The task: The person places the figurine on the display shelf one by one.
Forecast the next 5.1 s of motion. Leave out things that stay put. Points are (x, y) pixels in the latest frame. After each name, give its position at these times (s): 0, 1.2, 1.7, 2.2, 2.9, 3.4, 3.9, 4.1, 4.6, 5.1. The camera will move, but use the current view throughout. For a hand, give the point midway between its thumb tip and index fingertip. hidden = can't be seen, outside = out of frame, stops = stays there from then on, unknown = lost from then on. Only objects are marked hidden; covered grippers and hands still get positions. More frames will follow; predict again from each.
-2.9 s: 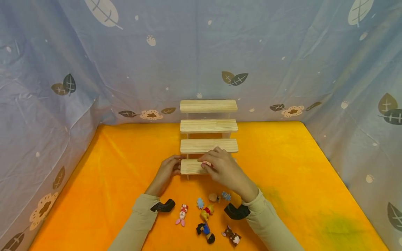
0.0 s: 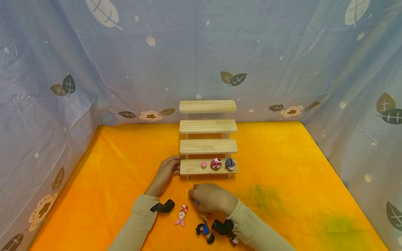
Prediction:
light blue figurine: (197, 202) (196, 190) (195, 185) (194, 182) (191, 180) (190, 175) (192, 169) (192, 168) (194, 165) (195, 162)
right hand: (196, 206) (192, 195) (190, 191) (189, 188) (187, 183) (188, 177) (190, 171) (190, 169) (191, 168) (192, 164)

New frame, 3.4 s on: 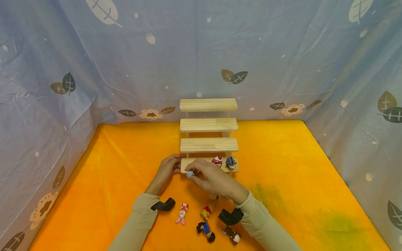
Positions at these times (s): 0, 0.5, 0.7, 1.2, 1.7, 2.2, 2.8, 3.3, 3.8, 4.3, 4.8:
light blue figurine: (190, 174) (192, 168) (193, 166) (195, 164) (195, 161) (195, 157) (194, 154) (193, 157) (192, 159) stops
right hand: (188, 176) (191, 170) (191, 168) (192, 167) (193, 162) (193, 159) (194, 155) (192, 158) (190, 160) stops

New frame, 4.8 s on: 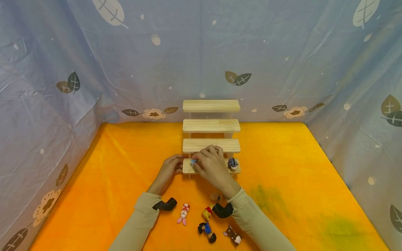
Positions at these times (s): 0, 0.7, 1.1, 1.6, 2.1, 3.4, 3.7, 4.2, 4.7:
right hand: (193, 163) (193, 163) (192, 162) (192, 161) (195, 158) (214, 194) (212, 197) (211, 200) (209, 202)

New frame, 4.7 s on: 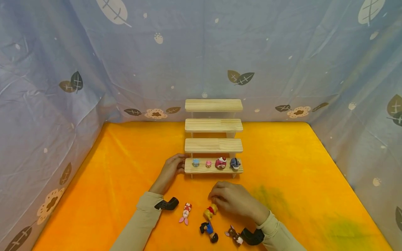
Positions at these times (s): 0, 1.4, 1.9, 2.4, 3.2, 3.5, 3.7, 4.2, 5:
beige round figurine: hidden (213, 192) (213, 192) (212, 194) (212, 191) (213, 185) (214, 180) (215, 169) (236, 147)
right hand: (211, 202) (210, 194) (210, 197) (209, 198) (209, 195) (211, 188) (212, 183) (214, 171) (236, 147)

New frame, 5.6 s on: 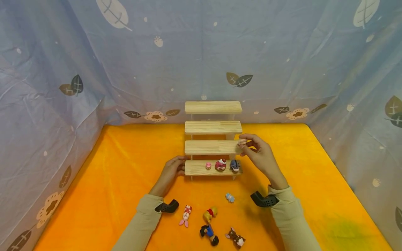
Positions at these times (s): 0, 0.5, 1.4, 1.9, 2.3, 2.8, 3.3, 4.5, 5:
beige round figurine: (242, 144) (237, 145) (233, 145) stops
right hand: (241, 142) (237, 142) (234, 144) (243, 139) (241, 149) (235, 170) (230, 183) (228, 198) (224, 197)

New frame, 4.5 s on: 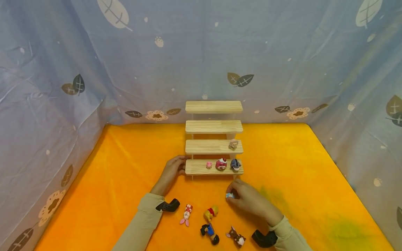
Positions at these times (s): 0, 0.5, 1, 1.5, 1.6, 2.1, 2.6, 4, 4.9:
light blue and white figurine: (230, 195) (230, 193) (226, 188) (223, 184) (221, 182) (219, 170) (222, 151) (220, 139) (219, 142)
right hand: (229, 197) (224, 196) (225, 191) (221, 186) (220, 184) (218, 171) (222, 150) (220, 138) (218, 143)

